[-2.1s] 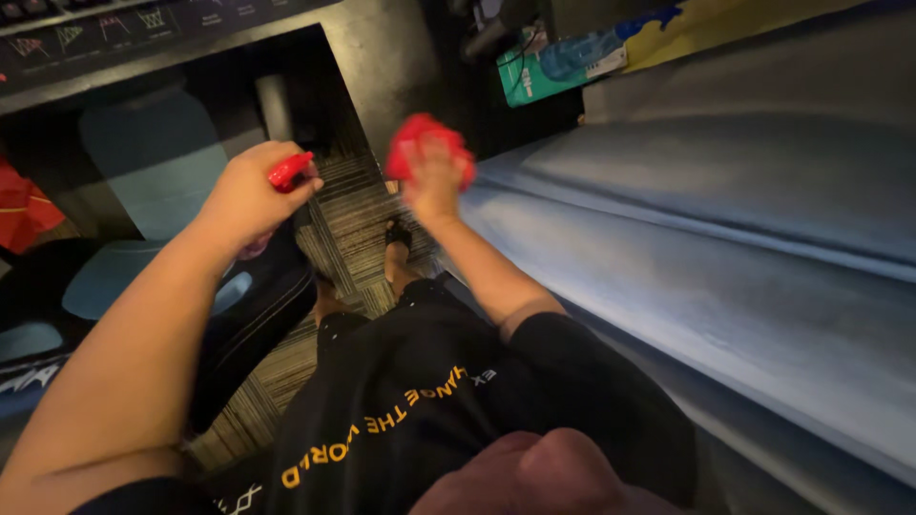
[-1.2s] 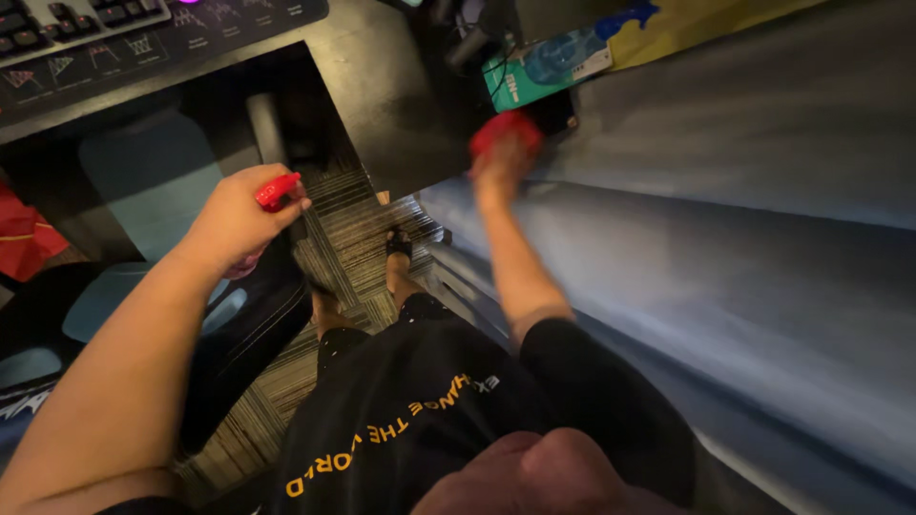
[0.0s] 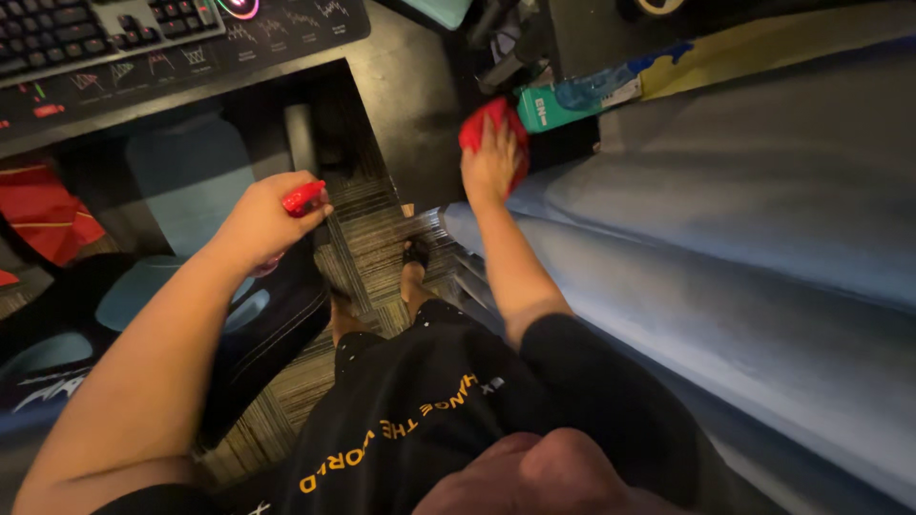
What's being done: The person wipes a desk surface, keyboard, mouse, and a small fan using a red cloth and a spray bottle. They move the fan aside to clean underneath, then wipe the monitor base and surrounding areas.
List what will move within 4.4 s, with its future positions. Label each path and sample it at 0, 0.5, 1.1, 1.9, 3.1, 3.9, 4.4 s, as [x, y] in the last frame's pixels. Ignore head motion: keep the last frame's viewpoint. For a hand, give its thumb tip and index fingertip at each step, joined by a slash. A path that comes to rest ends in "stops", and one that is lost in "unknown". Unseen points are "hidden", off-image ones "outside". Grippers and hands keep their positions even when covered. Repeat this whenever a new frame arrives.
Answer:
red cloth: [494, 137] [414, 141] [397, 148] [395, 110] [418, 152] stops
pink spray bottle with red trigger: [292, 217] [291, 214] [276, 207] [294, 213] [278, 205] stops
small teal fan: [437, 11] [437, 11] [437, 11] [437, 11] outside outside outside
left hand: [330, 210]/[320, 198] [323, 210]/[313, 198] [310, 198]/[303, 189] [320, 203]/[310, 193] [306, 189]/[300, 180] [305, 180]/[299, 170] [308, 180]/[299, 169]
right hand: [466, 149]/[487, 117] [409, 159]/[399, 138] [384, 169]/[375, 142] [381, 141]/[374, 93] outside unknown

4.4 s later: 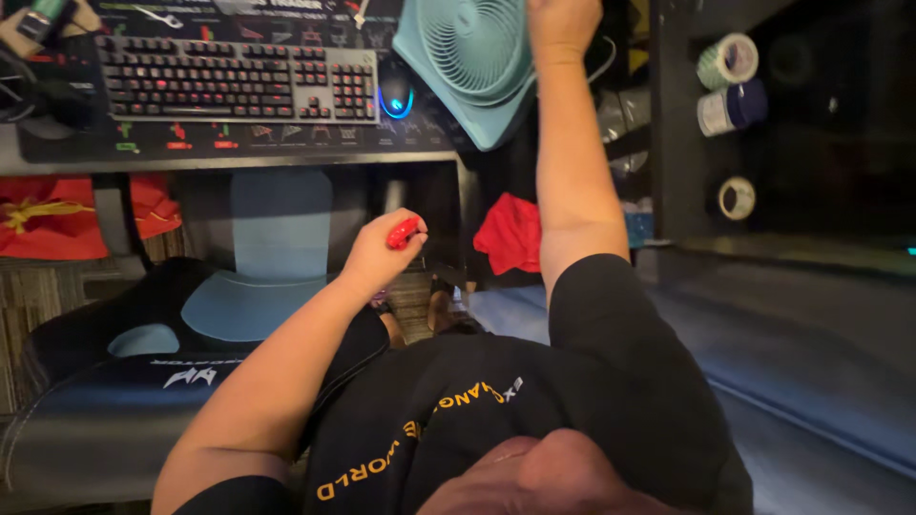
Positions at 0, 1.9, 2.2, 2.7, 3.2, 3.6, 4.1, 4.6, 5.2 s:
red cloth: [511, 235] [511, 235] [511, 235] [528, 164] [547, 108] [499, 243] [553, 82] [557, 87] [554, 68]
pink spray bottle with red trigger: [396, 248] [401, 252] [401, 254] [414, 244] [425, 244] [436, 250] [439, 239] stops
small teal fan: [469, 50] hidden [474, 74] stops
bundled white power cord: [605, 59] [605, 59] [605, 59] [605, 59] [605, 59] [605, 59] [623, 63] [618, 61] [619, 20]
left hand: [422, 238]/[418, 228] [428, 241]/[424, 232] [429, 240]/[425, 230] [440, 230]/[436, 223] [449, 236]/[445, 231] [460, 240]/[457, 235] [462, 228]/[459, 223] stops

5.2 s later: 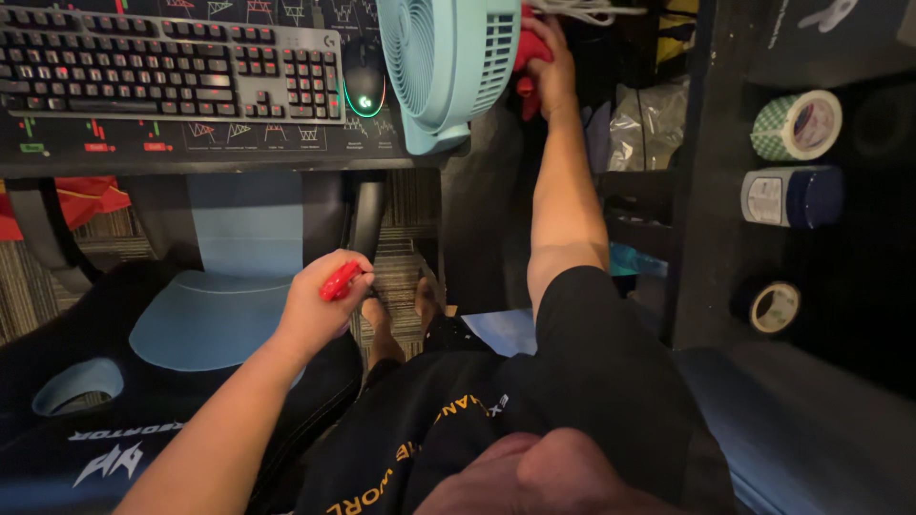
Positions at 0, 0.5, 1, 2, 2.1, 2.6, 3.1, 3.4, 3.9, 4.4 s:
red cloth: [532, 60] [537, 33] [585, 46] [442, 266] [490, 171] [565, 41] outside [538, 23] [555, 77] [580, 53]
pink spray bottle with red trigger: [341, 289] [337, 288] [340, 288] [336, 298] [333, 294] [344, 286] [357, 264] [360, 260] [363, 274] [361, 263]
left hand: [370, 280]/[367, 273] [367, 280]/[364, 271] [369, 278]/[365, 268] [365, 286]/[363, 275] [366, 285]/[364, 275] [371, 275]/[371, 263] [383, 255]/[380, 242] [388, 252]/[386, 240] stops
right hand: [528, 65]/[529, 18] [513, 33]/[513, 24] [574, 40]/[583, 27] [460, 252]/[452, 241] [491, 190]/[493, 170] [532, 24]/[546, 12] outside [507, 19]/[510, 10] [538, 92]/[552, 77] [555, 36]/[582, 22]

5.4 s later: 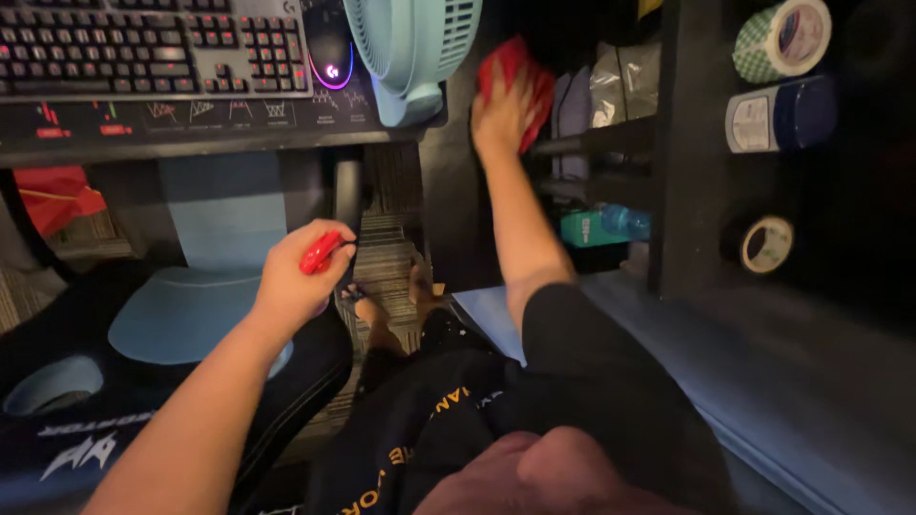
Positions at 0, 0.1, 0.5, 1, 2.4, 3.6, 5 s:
red cloth: [515, 89] [489, 145] [451, 167] [414, 310] [442, 285] [478, 304] [383, 332]
pink spray bottle with red trigger: [321, 265] [318, 269] [292, 301] [269, 303] [256, 297] [238, 304] [237, 308]
small teal fan: [412, 43] [412, 43] [412, 43] [412, 43] [412, 43] [412, 43] [385, 37]
left hand: [354, 248]/[351, 237] [349, 256]/[346, 246] [326, 285]/[322, 272] [300, 286]/[297, 273] [289, 278]/[286, 268] [276, 284]/[271, 274] [263, 295]/[260, 279]
right hand: [477, 101]/[496, 64] [458, 161]/[471, 129] [446, 177]/[443, 161] [411, 304]/[412, 291] [425, 291]/[421, 271] [450, 271]/[464, 253] [318, 19]/outside

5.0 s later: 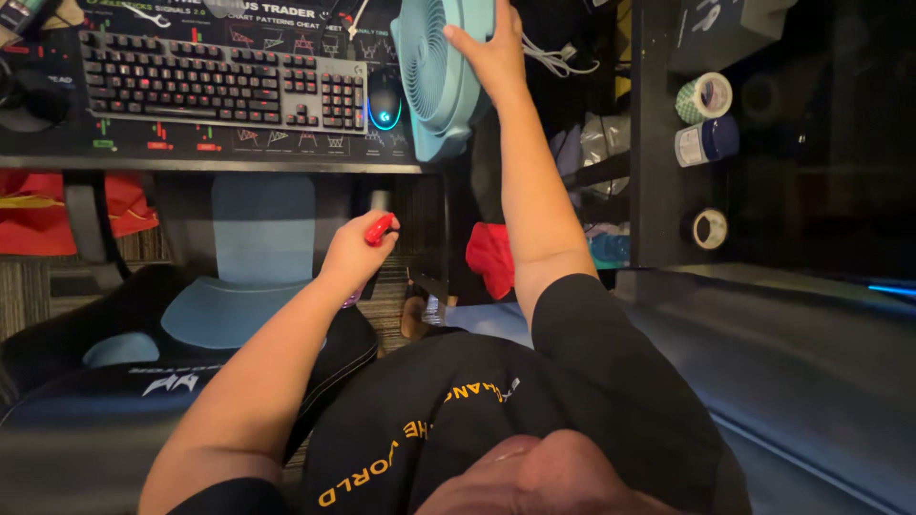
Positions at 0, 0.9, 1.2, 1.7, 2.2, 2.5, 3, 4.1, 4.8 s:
red cloth: [491, 257] [491, 257] [491, 257] [491, 257] [491, 257] [491, 257] [493, 245] outside outside
pink spray bottle with red trigger: [372, 248] [376, 242] [373, 246] [363, 249] [364, 253] [341, 238] [179, 222] [203, 202] [248, 195]
small teal fan: [445, 69] [542, 95] [542, 99] [556, 109] [545, 107] [573, 95] stops
left hand: [394, 237]/[391, 225] [395, 237]/[392, 224] [395, 238]/[394, 225] [387, 235]/[383, 224] [386, 238]/[384, 227] [364, 215]/[360, 202] [211, 177]/[195, 162] [207, 176]/[196, 165] [251, 172]/[240, 162]
right hand: [452, 32]/outside [575, 73]/[609, 37] [577, 82]/[600, 52] [597, 87]/[616, 64] [585, 80]/[606, 50] [499, 225]/[517, 196] [474, 253]/[491, 228] [418, 6]/outside outside

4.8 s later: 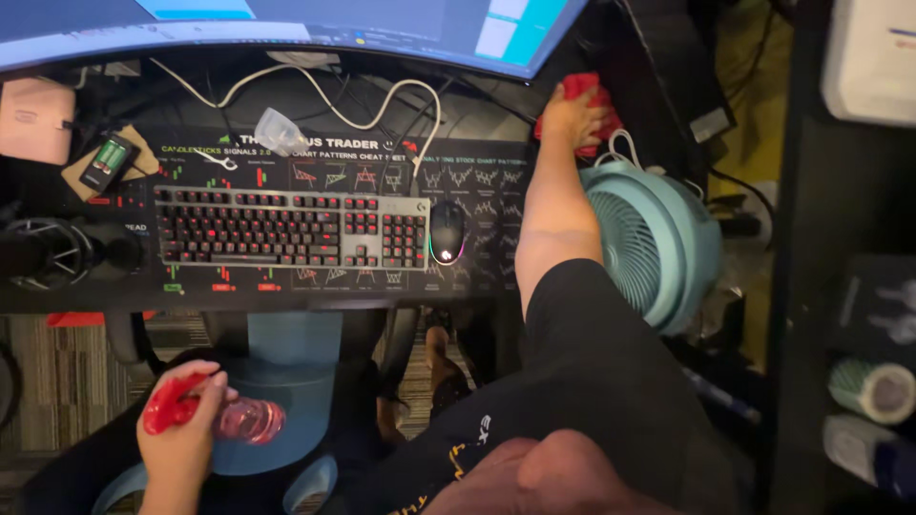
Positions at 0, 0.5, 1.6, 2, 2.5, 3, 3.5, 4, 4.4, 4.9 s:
red cloth: [580, 112] [520, 84] hidden hidden [589, 40] [583, 61] [577, 81] [584, 55] outside [714, 77]
pink spray bottle with red trigger: [213, 412] [235, 404] [234, 423] [225, 410] [215, 416] [225, 416] [237, 395] [253, 385] [246, 393] [242, 385]
left hand: [221, 380]/[211, 367] [241, 372]/[230, 364] [218, 400]/[209, 401] [224, 383]/[214, 380] [221, 389]/[211, 380] [223, 389]/[211, 387] [241, 366]/[231, 355] [256, 359]/[244, 345] [249, 361]/[241, 351] [248, 355]/[237, 345]
right hand: [561, 83]/[592, 80] [502, 83]/[514, 58] [508, 12]/[519, 3] [463, 37]/[475, 22] [514, 39]/[526, 18] [500, 26]/[511, 11] [544, 70]/[569, 50] [585, 48]/[599, 43] outside [700, 66]/[723, 57]

